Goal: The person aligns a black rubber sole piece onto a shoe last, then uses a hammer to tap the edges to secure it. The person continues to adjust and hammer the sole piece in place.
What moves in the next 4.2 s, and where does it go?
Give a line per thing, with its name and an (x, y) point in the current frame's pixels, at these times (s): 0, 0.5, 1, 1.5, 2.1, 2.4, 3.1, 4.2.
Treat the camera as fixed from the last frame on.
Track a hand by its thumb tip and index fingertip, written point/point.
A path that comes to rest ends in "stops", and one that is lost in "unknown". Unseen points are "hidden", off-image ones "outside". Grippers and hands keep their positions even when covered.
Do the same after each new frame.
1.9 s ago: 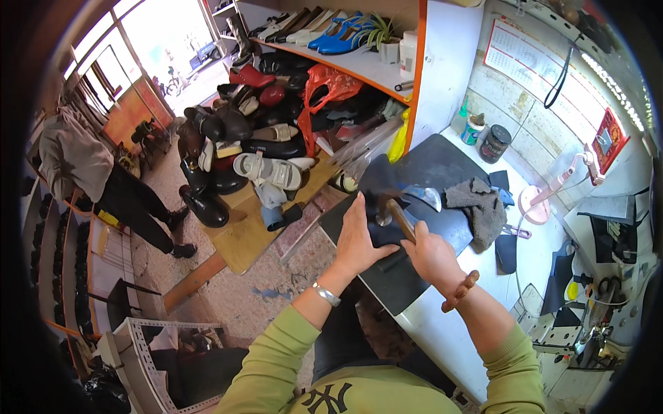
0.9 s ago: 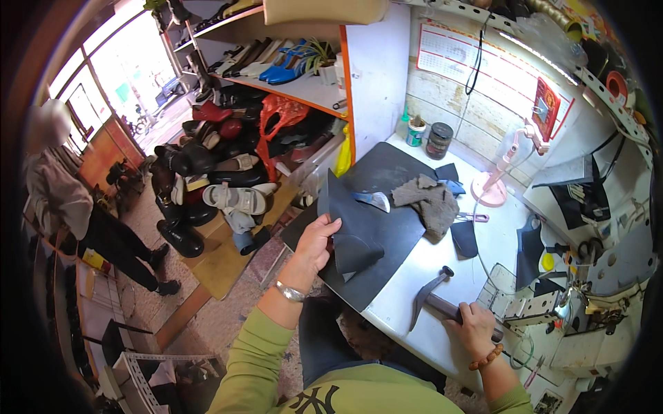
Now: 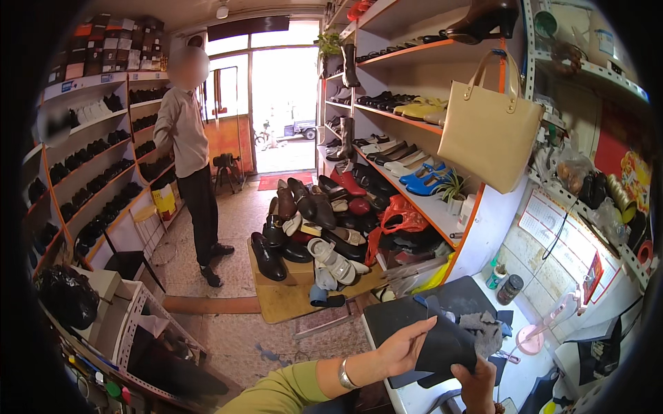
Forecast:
black leather shoe piece: (445, 347) (407, 380) outside hidden outside stops
black leather shoe piece: (542, 392) (542, 392) (542, 392) (542, 392) (542, 392) (542, 392) (551, 381) (420, 357)
blue-handled skiving knife: (423, 301) (423, 301) (423, 301) (423, 301) (423, 301) (445, 312) (466, 293) (461, 295)
left hand: (432, 323)/(444, 322) (418, 356)/(422, 352) (401, 355)/(390, 361) (427, 381)/(424, 385) (477, 411)/(504, 399) (431, 321)/(440, 308) (455, 305)/(456, 295) (400, 352)/(395, 334)
right hand: (451, 365)/(454, 351) (417, 387)/(430, 395) outside unknown

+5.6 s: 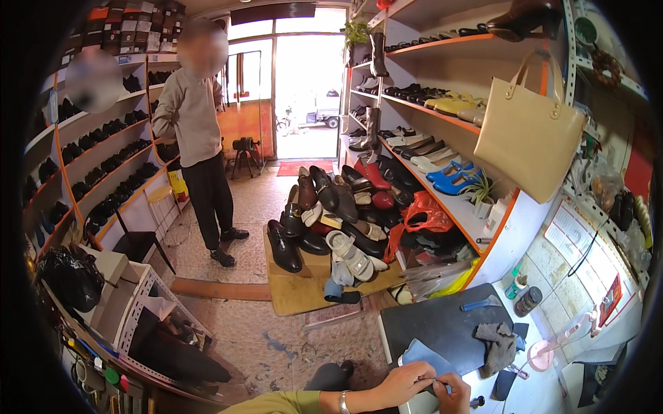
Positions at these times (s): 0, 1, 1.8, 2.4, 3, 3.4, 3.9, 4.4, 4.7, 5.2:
black leather shoe piece: (427, 362) (422, 375) (427, 362) (428, 364) (429, 365) (430, 365) (454, 368) (506, 380) (430, 387) (438, 366)
left hand: (431, 381)/(429, 376) (427, 367)/(429, 361) (425, 361)/(426, 357) (425, 363)/(427, 359) (425, 363)/(427, 360) (422, 362)/(426, 359) (369, 328)/(367, 325) (340, 337)/(336, 333) (404, 375)/(407, 370) (417, 347)/(437, 346)
right hand: (434, 383)/(435, 379) (434, 368)/(435, 365) (432, 365)/(432, 363) (432, 367)/(432, 365) (432, 368)/(432, 366) (433, 367)/(433, 365) (485, 366)/(487, 364) (531, 353)/(529, 349) (444, 368)/(445, 364) (445, 408)/(467, 392)

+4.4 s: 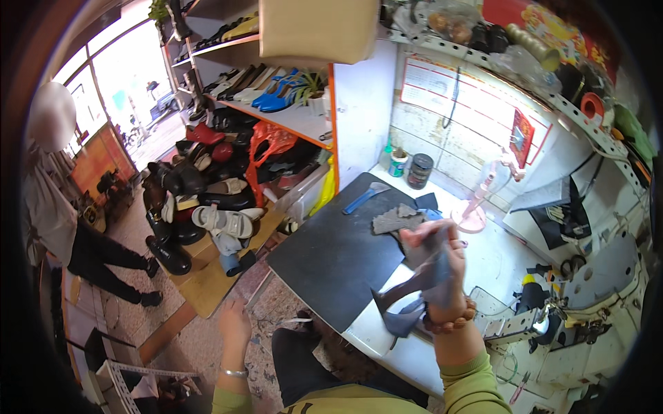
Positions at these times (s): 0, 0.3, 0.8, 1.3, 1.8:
wooden-handled hammer: (412, 300) (412, 300) (412, 300) (453, 301) (499, 261)
black leather shoe piece: (420, 285) (329, 328) (308, 310) (326, 253) (331, 255)
left hand: (249, 310)/(244, 307) (302, 326)/(308, 316) (272, 301)/(308, 281) (320, 241)/(318, 219) (352, 255)/(337, 227)
right hand: (438, 235)/(431, 231) (336, 300)/(332, 296) (389, 325)/(400, 299) (447, 322)/(457, 309) (492, 269)/(501, 261)

